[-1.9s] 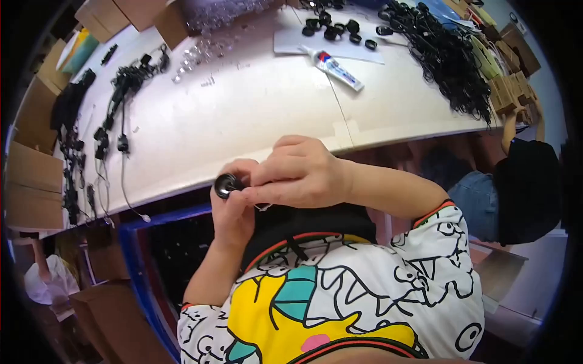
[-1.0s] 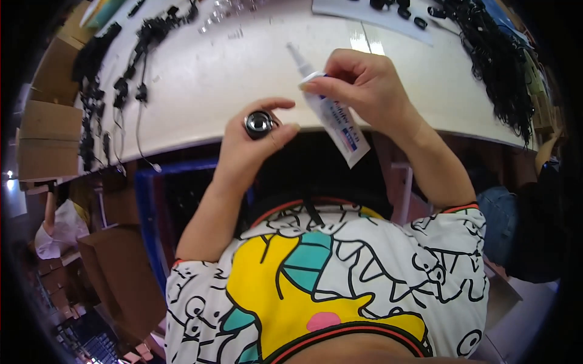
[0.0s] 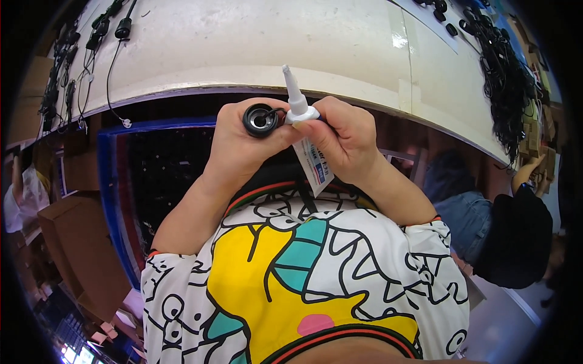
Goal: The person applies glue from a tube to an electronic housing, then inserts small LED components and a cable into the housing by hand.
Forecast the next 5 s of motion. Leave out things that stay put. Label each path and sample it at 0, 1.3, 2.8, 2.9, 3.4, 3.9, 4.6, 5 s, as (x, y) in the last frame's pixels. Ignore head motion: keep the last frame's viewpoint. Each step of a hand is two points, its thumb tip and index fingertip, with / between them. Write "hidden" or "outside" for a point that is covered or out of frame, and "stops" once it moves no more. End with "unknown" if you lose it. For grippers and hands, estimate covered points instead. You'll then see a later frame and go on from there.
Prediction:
white glue tube: (310, 146) (324, 143) (366, 160) (380, 160) (402, 37) (406, 30) stops
black lamp housing with LED and cable: (261, 120) (262, 113) (263, 113) (259, 103) (298, 90) (255, 63) (266, 81) (228, 79)
left hand: (300, 131)/(299, 116) (302, 133)/(302, 109) (288, 126)/(298, 112) (288, 120)/(291, 105) (299, 107)/(313, 65) (283, 82)/(283, 26) (298, 108)/(296, 61) (284, 103)/(265, 49)
right hand: (298, 127)/(311, 124) (313, 109)/(317, 118) (314, 124)/(324, 151) (336, 120)/(334, 149) (404, 7)/(408, 16) (278, 149)/(269, 120) (269, 149)/(263, 132) (280, 141)/(274, 131)

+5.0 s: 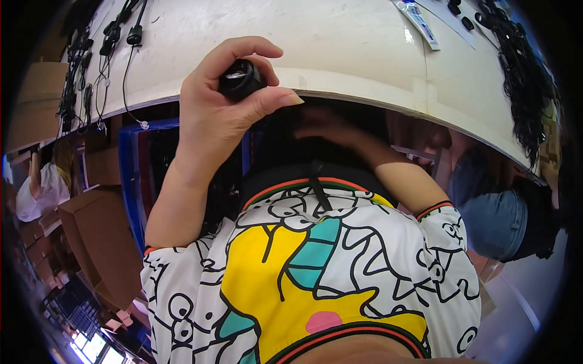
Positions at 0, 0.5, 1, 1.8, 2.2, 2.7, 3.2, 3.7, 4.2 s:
black lamp housing with LED and cable: (240, 79) (289, 88) (303, 112) (303, 104) (297, 112) (255, 86) (215, 80) (276, 85) (324, 96)
small clear lens: hidden hidden hidden hidden hidden hidden hidden (280, 47) (336, 89)
left hand: (291, 105)/(270, 51) (294, 117)/(305, 70) (293, 117)/(320, 99) (289, 103)/(318, 99) (290, 117)/(310, 111) (264, 100)/(275, 62) (228, 98)/(235, 55) (281, 112)/(290, 90) (342, 110)/(329, 101)
right hand: (297, 139)/(291, 128) (326, 118)/(323, 106) (330, 116)/(325, 106) (327, 119)/(321, 110) (327, 123)/(321, 114) (349, 153)/(346, 147) outside (296, 53)/(285, 36) (355, 107)/(343, 75)

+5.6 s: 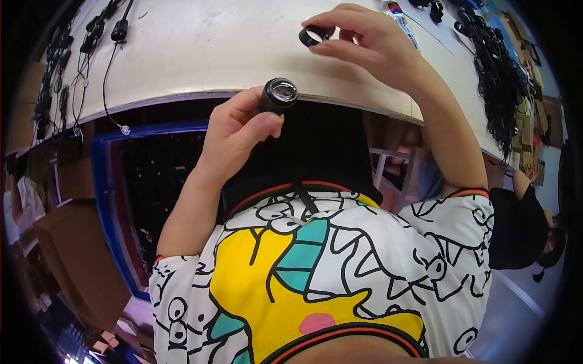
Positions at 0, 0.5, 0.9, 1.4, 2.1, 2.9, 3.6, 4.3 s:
black lamp housing with LED and cable: (280, 95) (311, 110) (325, 119) (332, 121) (323, 107) (305, 117) (210, 57) (499, 60)
black retaining ring: (313, 37) (325, 105) (346, 118) (356, 129) (342, 104) (319, 106) (202, 49) (507, 57)
left hand: (277, 113)/(287, 93) (312, 129)/(317, 111) (323, 141)/(330, 118) (333, 141)/(338, 117) (336, 131)/(328, 111) (319, 134)/(309, 114) (201, 66)/(225, 48) (370, 47)/(362, 14)
right hand: (323, 49)/(310, 29) (338, 119)/(318, 87) (351, 140)/(337, 98) (363, 134)/(351, 106) (349, 108)/(361, 86) (325, 118)/(324, 106) (312, 133)/(313, 124) (506, 81)/(507, 67)

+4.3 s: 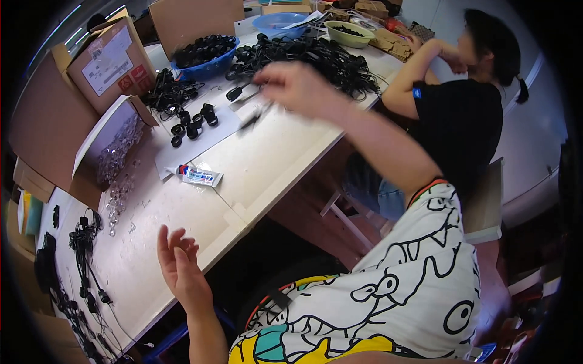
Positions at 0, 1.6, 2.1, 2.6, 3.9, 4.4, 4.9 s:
black lamp housing with LED and cable: hidden hidden (67, 317) (96, 339) (143, 296) (191, 285) (215, 288)
left hand: (173, 249)/(162, 227) (87, 285)/(85, 285) (58, 311)/(57, 306) (96, 334)/(90, 325) (131, 318)/(122, 292) (200, 286)/(188, 267) (233, 284)/(223, 271)
right hand: (264, 96)/(257, 82) (167, 257)/(162, 259) (165, 251)/(160, 253) (105, 229)/(91, 210) (242, 275)/(236, 266) (199, 283)/(187, 278) (194, 283)/(197, 287)

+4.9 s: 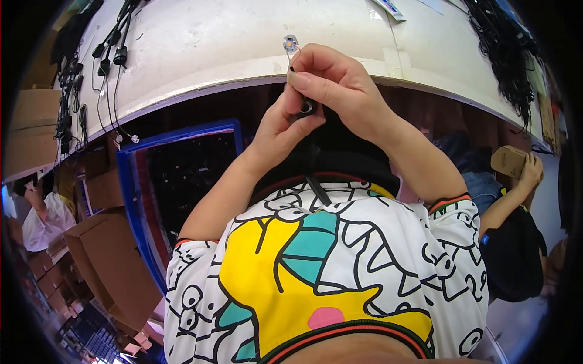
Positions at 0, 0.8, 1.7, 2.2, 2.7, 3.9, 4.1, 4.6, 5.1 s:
white glue tube: (390, 8) hidden hidden hidden hidden outside (371, 3) (324, 112) (318, 126)
black lamp housing with LED and cable: (305, 106) (329, 95) (341, 87) (337, 88) (339, 89) (283, 106) (291, 115) (263, 105) (266, 106)
left hand: (320, 121)/(319, 98) (273, 98)/(275, 97) (278, 92)/(285, 92) (278, 83)/(282, 87) (278, 86)/(282, 95) (310, 115)/(304, 105) (318, 122)/(312, 108) (311, 106)/(307, 90) (308, 111)/(307, 97)
right hand: (303, 76)/(295, 86) (303, 94)/(304, 97) (310, 95)/(305, 89) (307, 94)/(305, 83) (306, 97)/(301, 88) outside outside (313, 103)/(327, 97) (307, 109)/(321, 109)

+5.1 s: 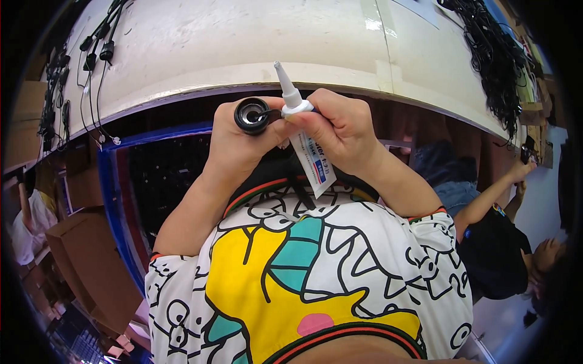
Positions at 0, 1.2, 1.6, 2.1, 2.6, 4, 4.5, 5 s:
white glue tube: (308, 144) (361, 137) (340, 168) (351, 170) (383, 27) (396, 16) stops
black lamp housing with LED and cable: (252, 116) (258, 113) (256, 124) (261, 113) (273, 103) (270, 73) (266, 85) (269, 89)
left hand: (296, 123)/(295, 108) (293, 126)/(296, 110) (289, 132)/(292, 115) (283, 119)/(293, 106) (283, 124)/(290, 72) (296, 89)/(287, 30) (255, 70)/(282, 64) (269, 71)/(286, 77)
right hand: (295, 120)/(309, 120) (336, 82)/(326, 118) (301, 120)/(303, 145) (290, 132)/(311, 152) (379, 1)/(379, 18) (285, 127)/(286, 127) (290, 121)/(290, 116) (289, 129)/(287, 127)

